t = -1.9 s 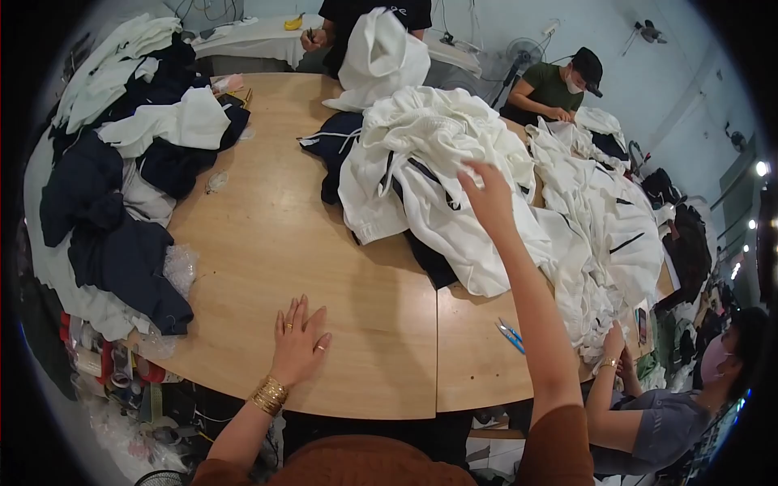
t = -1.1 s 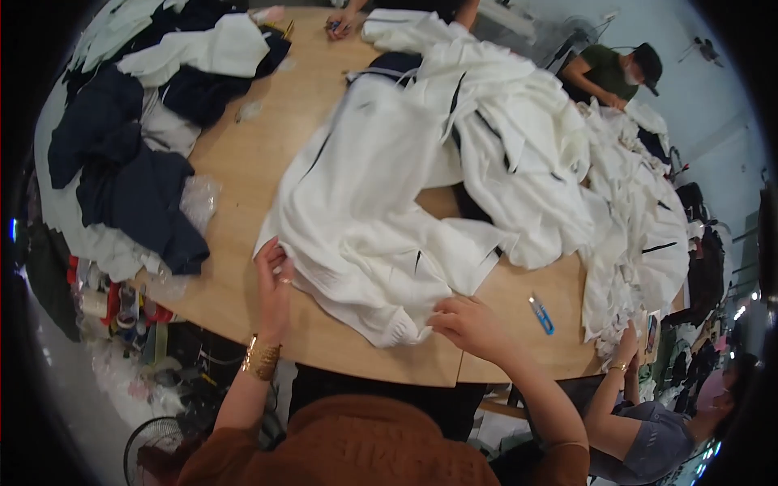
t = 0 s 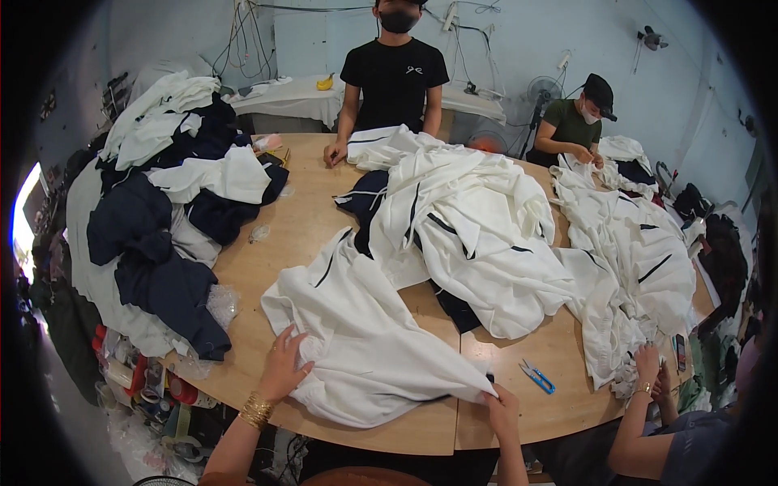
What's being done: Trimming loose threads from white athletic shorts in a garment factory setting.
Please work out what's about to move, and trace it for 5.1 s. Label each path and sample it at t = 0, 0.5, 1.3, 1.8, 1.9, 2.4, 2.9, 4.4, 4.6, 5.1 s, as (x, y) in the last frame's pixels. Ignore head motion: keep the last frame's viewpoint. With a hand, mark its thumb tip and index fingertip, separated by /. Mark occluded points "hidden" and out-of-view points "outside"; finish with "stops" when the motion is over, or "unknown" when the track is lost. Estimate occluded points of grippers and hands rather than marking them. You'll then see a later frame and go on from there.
white shorts with navy stripes: (362, 346) (361, 350) (363, 357) (355, 366) (357, 368) (356, 365) (361, 364) (340, 364) stops
left hand: (311, 367)/(309, 338) (293, 368)/(287, 354) (262, 338)/(271, 322) (255, 370)/(254, 362) (253, 364)/(246, 351) (301, 373)/(303, 358) (353, 401)/(357, 377) (365, 406)/(366, 405) (358, 386)/(367, 394) (365, 387)/(375, 393)
right hand: (484, 394)/(483, 391) (484, 397)/(480, 398) (511, 380)/(503, 378) (478, 413)/(478, 411) (477, 415)/(478, 412) (484, 422)/(488, 411) (487, 404)/(493, 390) (467, 364)/(463, 360) (466, 366)/(460, 363) (450, 375)/(454, 363)

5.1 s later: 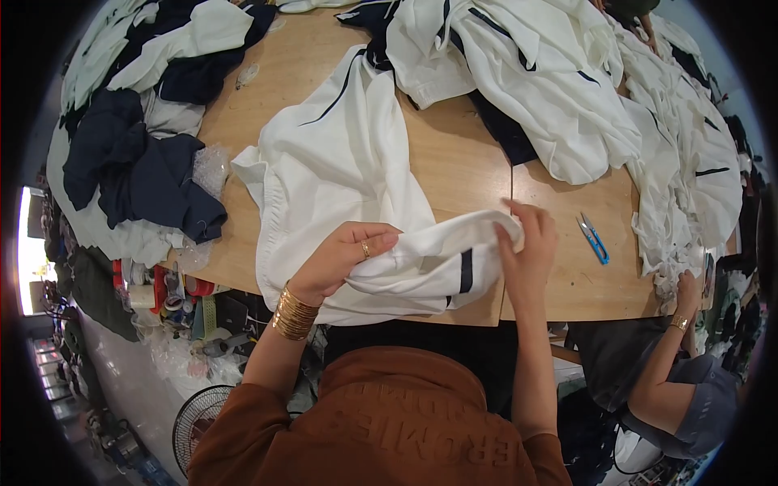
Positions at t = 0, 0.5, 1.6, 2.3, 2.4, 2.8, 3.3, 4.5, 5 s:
blue thread snips: (592, 239) (592, 239) (591, 238) (461, 284) (459, 284) (455, 280) (455, 281) (450, 275) (451, 276)
left hand: (394, 240)/(408, 246) (409, 237)/(425, 240) (415, 250)/(424, 247) (423, 257)/(430, 256) stops
right hand: (504, 222)/(510, 207) (445, 254)/(444, 246) (589, 230)/(595, 229) (443, 291)/(456, 280) (442, 289)/(455, 280) (438, 283)/(452, 275) (439, 285)/(451, 274) (435, 282)/(451, 270) (435, 281)/(452, 268)

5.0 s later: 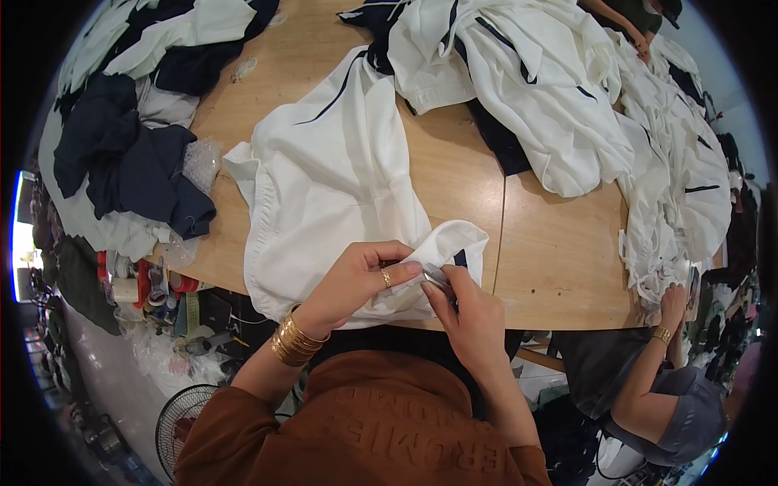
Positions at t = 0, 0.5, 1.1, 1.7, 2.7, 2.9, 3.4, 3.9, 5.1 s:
blue thread snips: (441, 283) (463, 279) (461, 235) (475, 286) (496, 299) (505, 309) (463, 298) stops
left hand: (417, 266)/(426, 266) (409, 262)/(417, 265) (434, 294)/(445, 291) (361, 233)/(385, 214) (416, 281)/(424, 273) (416, 283)/(423, 272) (418, 290)/(427, 271) (419, 293)/(427, 277) (417, 287)/(426, 278)
right hand: (425, 288)/(442, 276) (446, 269)/(457, 248) (453, 240)/(452, 223) (463, 285)/(463, 266) (462, 288)/(467, 277) (473, 299)/(476, 275) (451, 303)/(468, 289) stops

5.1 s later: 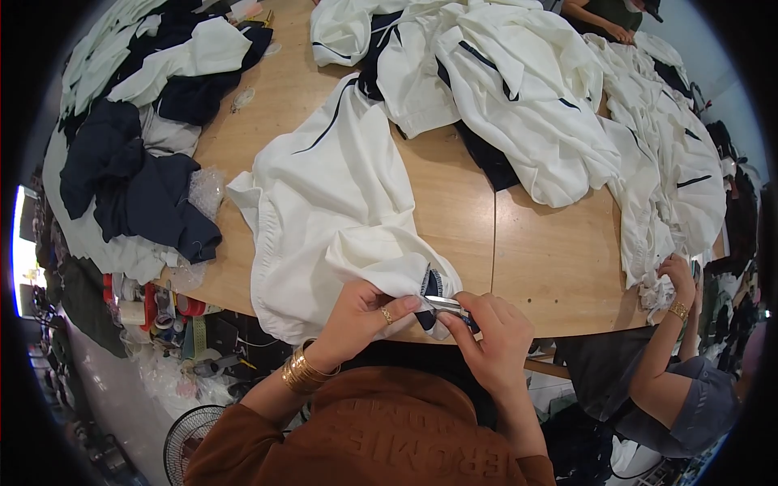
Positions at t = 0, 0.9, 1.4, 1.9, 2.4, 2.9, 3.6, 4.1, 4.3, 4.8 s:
white shorts with navy stripes: (338, 216) (341, 216) (346, 215) (368, 228) (387, 236) (391, 226) (386, 220) (395, 220) (392, 226) (397, 228)
blue thread snips: (455, 310) (479, 297) (504, 299) (575, 277) (504, 291) (589, 236) (510, 270) (511, 293) (520, 286) (545, 344)
left hand: (414, 301)/(422, 293) (396, 284)/(411, 271) (386, 281)/(403, 266) (403, 346)/(414, 332) (316, 330)/(310, 331) (277, 253)/(289, 232) (364, 308)/(352, 254) (295, 274)/(297, 260) (292, 271)/(294, 258) (306, 292)/(303, 292)
right hand: (443, 316)/(459, 302) (457, 300)/(455, 303) (473, 296)/(469, 290) (563, 267)/(563, 276) (487, 291)/(498, 268) (571, 226)/(571, 225) (499, 269)/(504, 258) (491, 289)/(494, 287) (499, 290)/(501, 293) (533, 333)/(536, 341)

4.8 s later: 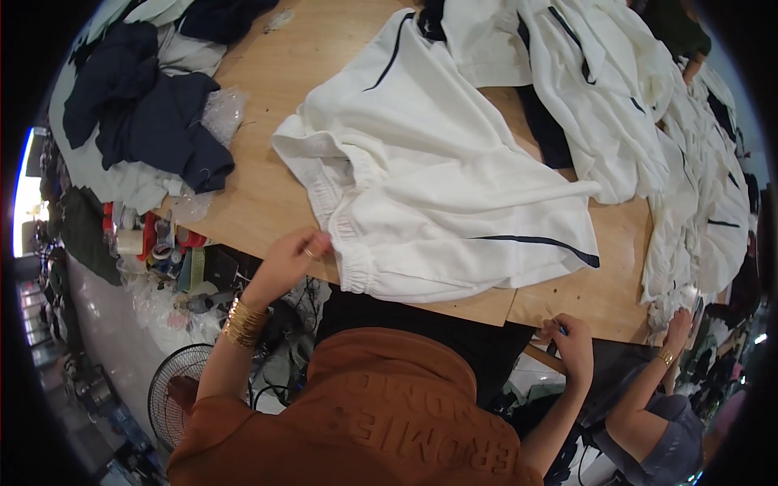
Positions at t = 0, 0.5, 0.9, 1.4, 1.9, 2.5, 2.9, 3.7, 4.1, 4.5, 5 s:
white shorts with navy stripes: (432, 182) (431, 181) (422, 186) (429, 182) (433, 213) (429, 206) (462, 169) (448, 215) stops
blue thread snips: (556, 337) (567, 269) (573, 206) (509, 141) (541, 325) (548, 158) (667, 226) (567, 257) (569, 258) (525, 240) (525, 240)
left hand: (320, 238)/(316, 238) (370, 272)/(372, 240) (345, 229)/(353, 223) (354, 171)/(364, 163) (308, 211)/(314, 177) (292, 191)/(318, 183) (291, 171)/(301, 143) (389, 208)/(395, 157) (393, 200)/(393, 160) (464, 210)/(468, 195) (462, 210)/(458, 207)
right hand: (547, 322)/(548, 331) (552, 258)/(557, 250) (562, 202)/(570, 186) (492, 148)/(504, 145) (535, 322)/(541, 317) (530, 154)/(538, 151) (664, 193)/(666, 199) (560, 260)/(573, 235) (561, 256)/(572, 237) (524, 241)/(527, 222) (521, 245)/(526, 225)

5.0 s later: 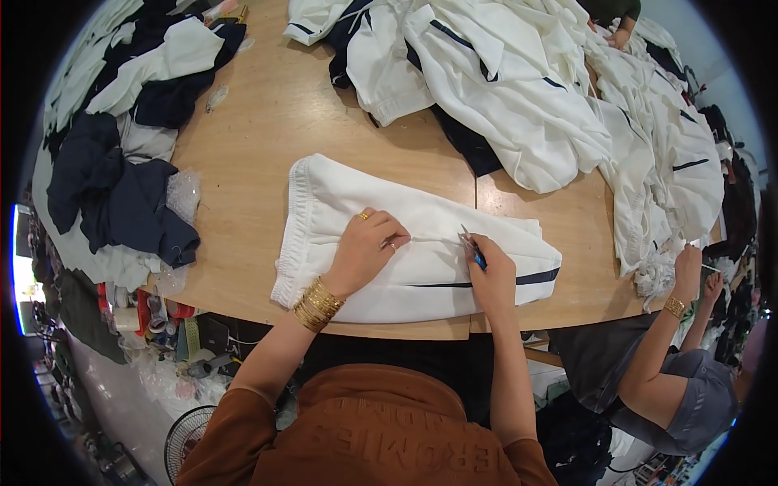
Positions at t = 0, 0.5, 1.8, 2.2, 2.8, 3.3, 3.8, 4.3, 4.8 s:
white shorts with navy stripes: (411, 249) (411, 249) (411, 249) (411, 249) (411, 249) (411, 249) (411, 249) (411, 249) (417, 227)
blue thread snips: (474, 250) (440, 254) (439, 248) (505, 257) (356, 259) (343, 245) (338, 243) (430, 240) (597, 252)
left hand: (403, 239)/(398, 236) (406, 228)/(403, 227) (414, 227)/(411, 227) (259, 279)/(254, 278) (311, 249)/(307, 245) (310, 239)/(306, 236) (309, 238)/(306, 236) (212, 224)/(221, 228) (281, 152)/(291, 143)
right hand: (472, 257)/(471, 236) (429, 258)/(446, 249) (432, 248)/(446, 249) (483, 253)/(496, 251) (339, 265)/(357, 248) (331, 251)/(352, 244) (326, 251)/(355, 248) (407, 241)/(424, 221) (596, 209)/(599, 226)

